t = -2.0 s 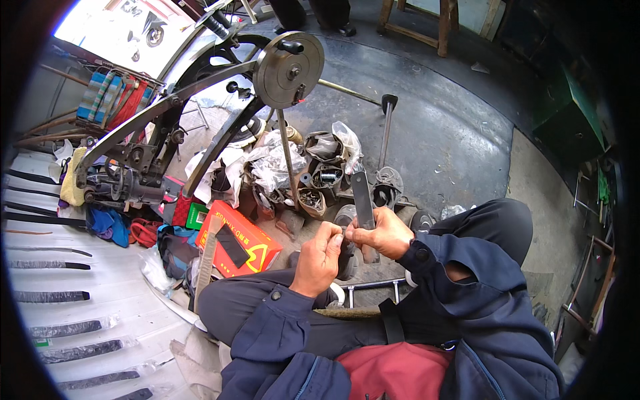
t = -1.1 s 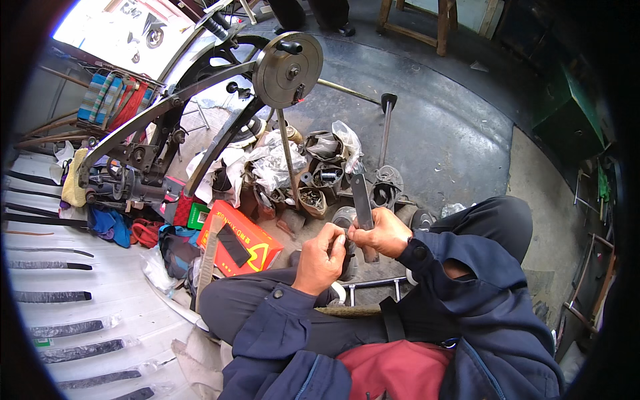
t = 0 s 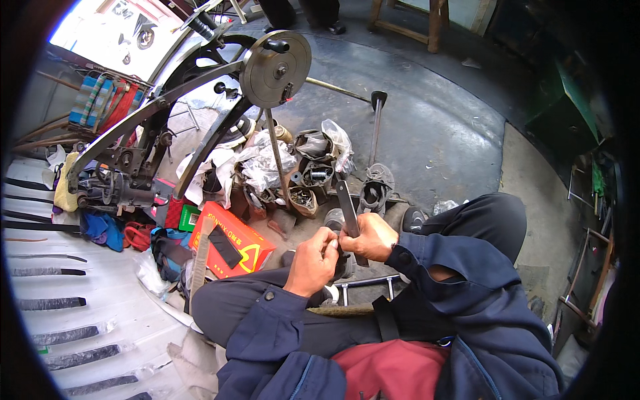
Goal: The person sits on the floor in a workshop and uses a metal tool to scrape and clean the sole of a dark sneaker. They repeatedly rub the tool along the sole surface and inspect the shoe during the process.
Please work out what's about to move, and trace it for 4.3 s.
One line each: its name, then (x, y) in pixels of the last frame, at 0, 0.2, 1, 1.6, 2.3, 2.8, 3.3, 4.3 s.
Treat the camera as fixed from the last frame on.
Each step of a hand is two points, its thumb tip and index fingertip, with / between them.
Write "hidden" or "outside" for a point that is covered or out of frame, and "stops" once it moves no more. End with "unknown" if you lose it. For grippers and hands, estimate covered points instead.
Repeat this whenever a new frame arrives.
flat metal blade with a hole: (349, 214) (348, 216) (352, 209) (354, 209) (357, 210) (359, 210) (358, 210) (379, 214)
dark gray sneaker: (336, 249) (337, 249) (337, 241) (342, 239) (340, 233) (331, 234) (330, 234) (324, 229)
right hand: (342, 242)/(347, 246) (342, 242)/(348, 245) (342, 237)/(344, 241) (343, 237)/(346, 240) (346, 233)/(351, 239) (347, 230)/(350, 234) (348, 234)/(353, 238) (353, 227)/(348, 219)

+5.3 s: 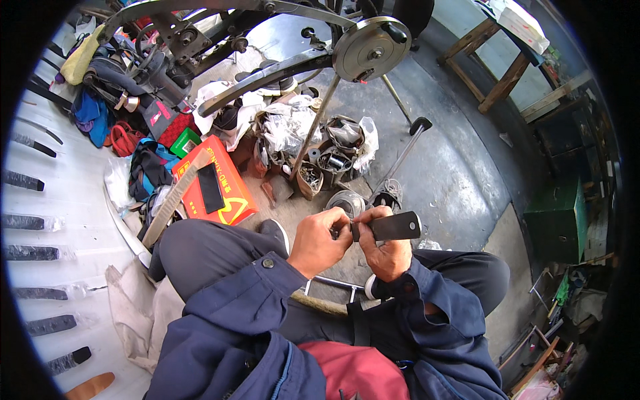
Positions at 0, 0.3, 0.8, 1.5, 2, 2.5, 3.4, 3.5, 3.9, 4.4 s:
flat metal blade with a hole: (390, 228) (390, 225) (401, 221) (389, 222) (389, 220) (379, 207) (382, 208) (378, 210) (379, 208) (413, 209)
dark gray sneaker: (346, 210) (345, 210) (343, 222) (348, 225) (350, 222) (349, 216) (359, 213) (358, 211) (346, 238) (350, 228)
right hand: (365, 226)/(364, 220) (362, 224)/(362, 219) (369, 222)/(368, 215) (364, 221)/(364, 215) (363, 223)/(364, 214) (358, 225)/(357, 223) (359, 224)/(355, 230) (356, 225)/(357, 228) (356, 225)/(356, 230) (386, 220)/(381, 209)

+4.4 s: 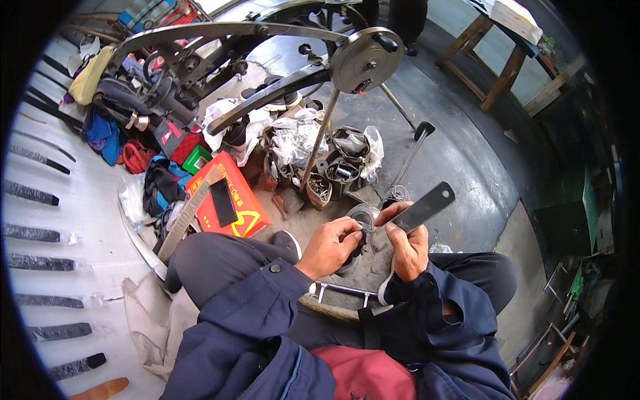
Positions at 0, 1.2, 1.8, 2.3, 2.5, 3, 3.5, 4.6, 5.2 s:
flat metal blade with a hole: (416, 213) (406, 220) (400, 214) (401, 208) (396, 209) (403, 210) (397, 209) (378, 221) (396, 213)
dark gray sneaker: (357, 235) (360, 220) (362, 236) (355, 249) (358, 247) (361, 245) (357, 243) (351, 223) (363, 229)
right hand: (389, 225)/(385, 215) (380, 226)/(379, 218) (377, 225)/(378, 217) (376, 220)/(377, 213) (372, 224)/(374, 218) (376, 218)/(380, 212) (372, 222)/(375, 214) (366, 237)/(370, 246) (382, 226)/(377, 236)

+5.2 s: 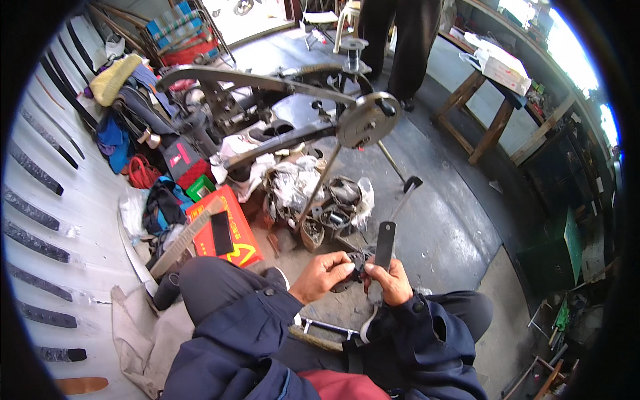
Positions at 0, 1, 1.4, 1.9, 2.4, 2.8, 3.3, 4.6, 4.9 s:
flat metal blade with a hole: (382, 255) (382, 253) (411, 247) (402, 249) (402, 250) (396, 255) (392, 254) (372, 258) (388, 251)
dark gray sneaker: (352, 268) (357, 261) (345, 253) (350, 287) (351, 267) (348, 255) (350, 258) (352, 265) (356, 255)
left hand: (353, 266)/(351, 274) (355, 269)/(349, 281) (350, 268)/(347, 272) (341, 262)/(341, 272) (331, 252)/(335, 263) (345, 265)/(346, 274) stops
right hand: (369, 266)/(364, 275) (371, 266)/(367, 274) (390, 257)/(385, 245) (384, 252)/(382, 243) (385, 251)/(382, 244) (371, 261)/(371, 250) (370, 260)/(369, 251) (357, 268)/(357, 278) (369, 257)/(367, 264)

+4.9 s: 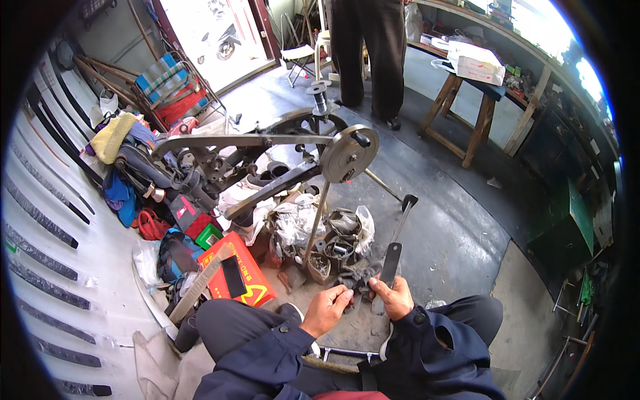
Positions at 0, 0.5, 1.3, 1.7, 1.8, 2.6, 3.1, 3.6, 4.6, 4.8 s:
flat metal blade with a hole: (388, 273) (372, 290) (399, 267) (393, 268) (393, 268) (368, 287) (374, 281) (378, 281) (352, 283) (355, 281)
dark gray sneaker: (358, 281) (337, 273) (353, 280) (361, 299) (360, 300) (346, 305) (343, 288) (344, 282) hidden hidden
left hand: (350, 293)/(352, 302) (339, 286)/(355, 286) (348, 297)/(359, 292) (351, 303)/(364, 305) (349, 303)/(363, 305) (355, 314)/(355, 297) (351, 305)/(351, 287) (350, 309)/(359, 302) (337, 328)/(332, 318) (343, 320)/(340, 310)
right hand: (370, 281)/(370, 288) (354, 301)/(352, 301) (388, 278)/(378, 265) (380, 277)/(374, 263) (381, 274)/(374, 262) (356, 292)/(356, 304) (363, 287)/(362, 296) (367, 285)/(363, 295) (348, 298)/(352, 297) (351, 299)/(352, 297)

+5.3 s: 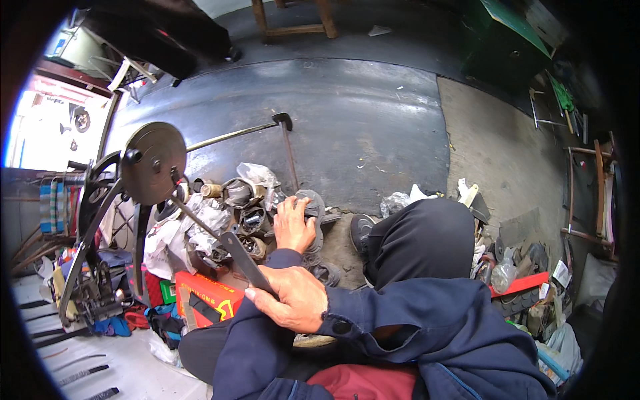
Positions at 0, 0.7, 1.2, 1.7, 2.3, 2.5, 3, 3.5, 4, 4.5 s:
flat metal blade with a hole: (251, 271) (275, 241) (221, 263) (242, 243) (260, 239) stops
dark gray sneaker: (309, 218) (249, 285) (232, 344) (225, 293) (245, 289) (246, 291) (249, 291) (241, 285) (245, 287) (247, 292)
left hand: (310, 219)/(307, 202) (238, 246)/(250, 234) (222, 305)/(210, 294) (239, 279)/(233, 278) (251, 274)/(252, 270) (251, 275)/(252, 272) (254, 274)/(254, 271) (249, 269)/(251, 270) (254, 269)/(255, 269) (256, 270)/(258, 273)
right hand: (250, 292)/(249, 283) (262, 265)/(265, 265) (225, 298)/(235, 288) (237, 270)/(249, 268) (254, 267)/(268, 268) stops

